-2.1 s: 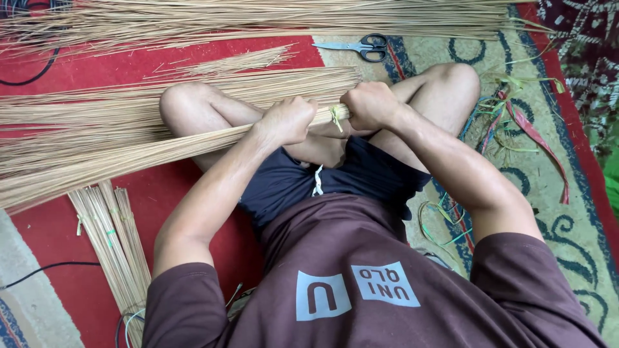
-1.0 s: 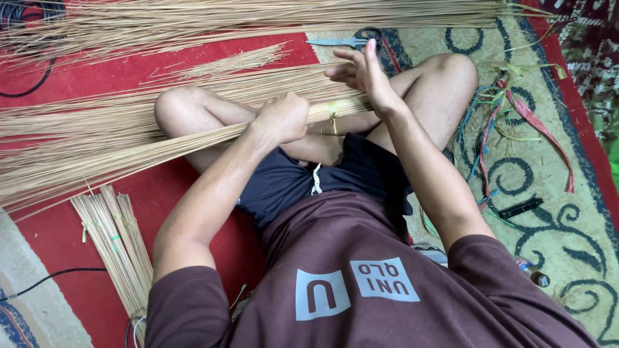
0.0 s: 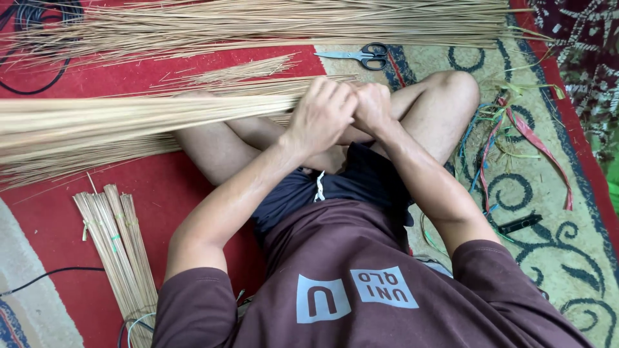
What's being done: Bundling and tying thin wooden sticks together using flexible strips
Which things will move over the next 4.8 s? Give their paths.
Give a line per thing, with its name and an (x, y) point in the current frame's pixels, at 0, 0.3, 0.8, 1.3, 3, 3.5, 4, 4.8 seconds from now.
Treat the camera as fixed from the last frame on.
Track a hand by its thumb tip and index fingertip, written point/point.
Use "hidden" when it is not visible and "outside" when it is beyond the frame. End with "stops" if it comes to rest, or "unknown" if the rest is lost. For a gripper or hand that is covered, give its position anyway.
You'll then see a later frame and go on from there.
long tied bundle of wooden sticks: (184, 111) (360, 20) (534, 10) (562, 36) (512, 50) (511, 49) (520, 44) (520, 44)
left hand: (349, 120)/(349, 102) (365, 98)/(359, 106) (506, 36)/outside (528, 61)/(536, 34) (484, 77)/(489, 49) (480, 71)/(488, 53) (448, 67)/(458, 57) (425, 82)/(431, 76)
right hand: (344, 103)/(350, 98) (379, 60)/(408, 73) (510, 19)/outside (533, 34)/(571, 17) unknown

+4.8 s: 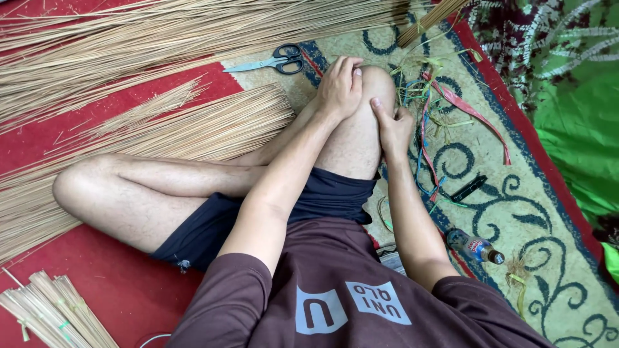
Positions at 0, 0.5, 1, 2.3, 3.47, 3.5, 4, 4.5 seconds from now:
pile of loose long wooden sticks: (160, 143) (160, 143) (160, 143) (127, 155) (116, 169) (115, 169) (114, 168) (110, 167)
left hand: (356, 71)/(361, 63) (356, 72)/(360, 64) (357, 73)/(361, 65) (234, 157)/(236, 101) (212, 127)/(189, 112) (211, 126)/(189, 112) (211, 126)/(188, 104) (230, 158)/(221, 106)
right hand: (374, 100)/(390, 120) (380, 95)/(398, 108) (382, 96)/(392, 107) (274, 143)/(247, 91) (276, 140)/(250, 96) stops

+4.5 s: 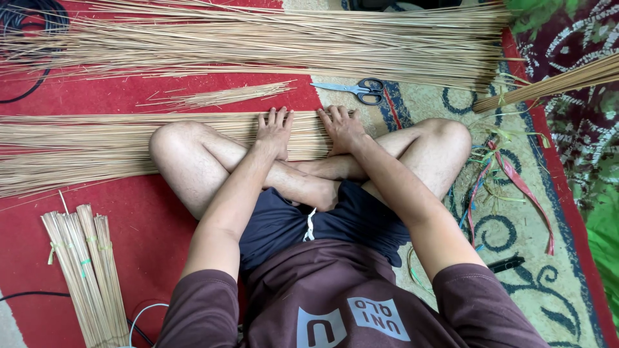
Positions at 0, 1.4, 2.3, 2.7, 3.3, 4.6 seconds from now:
pile of loose long wooden sticks: (179, 135) (179, 138) (186, 136) (190, 136) stops
left hand: (282, 161)/(291, 113) (290, 147)/(299, 110) stops
right hand: (331, 159)/(321, 109) (326, 152)/(322, 107) (326, 144)/(328, 112) (383, 79)/(377, 94) (384, 82)/(382, 93) (362, 92)/(368, 105)

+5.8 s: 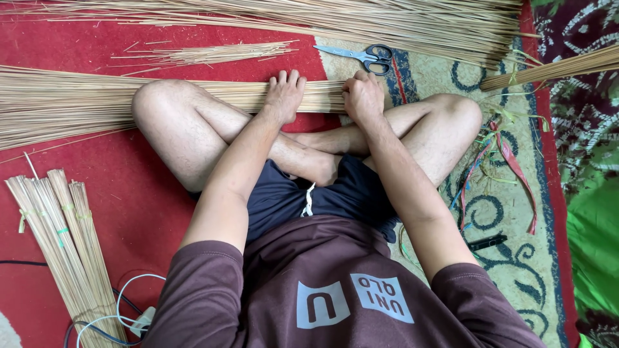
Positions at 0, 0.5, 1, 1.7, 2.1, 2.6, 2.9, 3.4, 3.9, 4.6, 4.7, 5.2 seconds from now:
pile of loose long wooden sticks: (179, 99) (177, 98) (161, 107) stops
small bunch of long thin sticks: hidden hidden (226, 78) (257, 155) (153, 133) (154, 145) (151, 147) (161, 136) (176, 127) (163, 232) (163, 234) (241, 191)
left hand: (285, 115)/(302, 82) (285, 119)/(303, 78) (315, 84)/(312, 78) (314, 108)/(317, 123) (264, 110)/(268, 100) (267, 108)/(271, 106) (268, 108)/(271, 106) (268, 94)/(274, 87) (297, 87)/(303, 80) (315, 115)/(319, 124) (318, 114)/(322, 124) (327, 108)/(332, 123)
right hand: (343, 94)/(345, 91) (345, 97)/(350, 92) (369, 79)/(373, 69) (348, 78)/(350, 63) (368, 62)/(367, 59) (341, 67)/(331, 64) (337, 75)/(332, 75) (345, 71)/(342, 68) (357, 93)/(352, 91) (350, 87)/(360, 69) (349, 87)/(360, 69) (356, 85)/(367, 65)

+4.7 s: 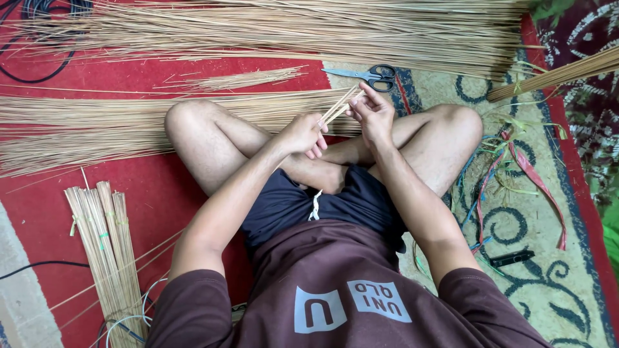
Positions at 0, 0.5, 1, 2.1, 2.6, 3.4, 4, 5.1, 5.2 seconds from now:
small bunch of long thin sticks: (182, 232) (253, 196) (193, 200) (171, 181) (172, 181) (173, 178) (167, 136) (176, 249) (178, 255)
left hand: (322, 123)/(326, 132) (330, 117)/(336, 132) (318, 124)/(315, 132) (275, 114)/(269, 116) (272, 116)/(269, 116) (267, 116)/(269, 117) (266, 74)/(268, 72) (326, 121)/(328, 132) (328, 121)/(330, 132)
right hand: (351, 99)/(361, 83) (358, 97)/(368, 79) (354, 99)/(362, 83) (350, 89)/(342, 88) (348, 84)/(342, 86) (339, 95)/(337, 93) (349, 83)/(346, 84) (355, 95)/(364, 82) (355, 95)/(364, 82)

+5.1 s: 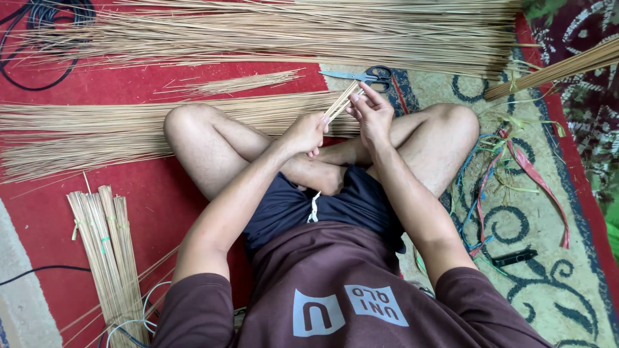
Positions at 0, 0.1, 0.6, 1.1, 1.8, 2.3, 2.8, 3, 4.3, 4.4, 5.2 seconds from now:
small bunch of long thin sticks: (176, 249) (178, 255) (259, 196) (196, 172) (185, 138) (188, 163) (172, 162) (173, 162) (177, 143) (176, 134) (190, 116)
left hand: (324, 122)/(327, 132) (326, 121)/(329, 132) (327, 120)/(327, 137) (315, 128)/(305, 132) (308, 132)/(305, 132) (309, 134)/(307, 136) (266, 123)/(263, 124) (262, 122)/(262, 122) (273, 98)/(273, 94) (279, 88)/(279, 87) (300, 76)/(297, 78)
right hand: (353, 96)/(362, 82) (353, 95)/(362, 83) (353, 95)/(362, 81) (422, 73)/(387, 68) (337, 140)/(334, 100) (341, 123)/(337, 115) (362, 103)/(357, 99) (360, 111)/(355, 108) (358, 101)/(359, 100) (361, 101)/(362, 100) (368, 96)/(370, 99)

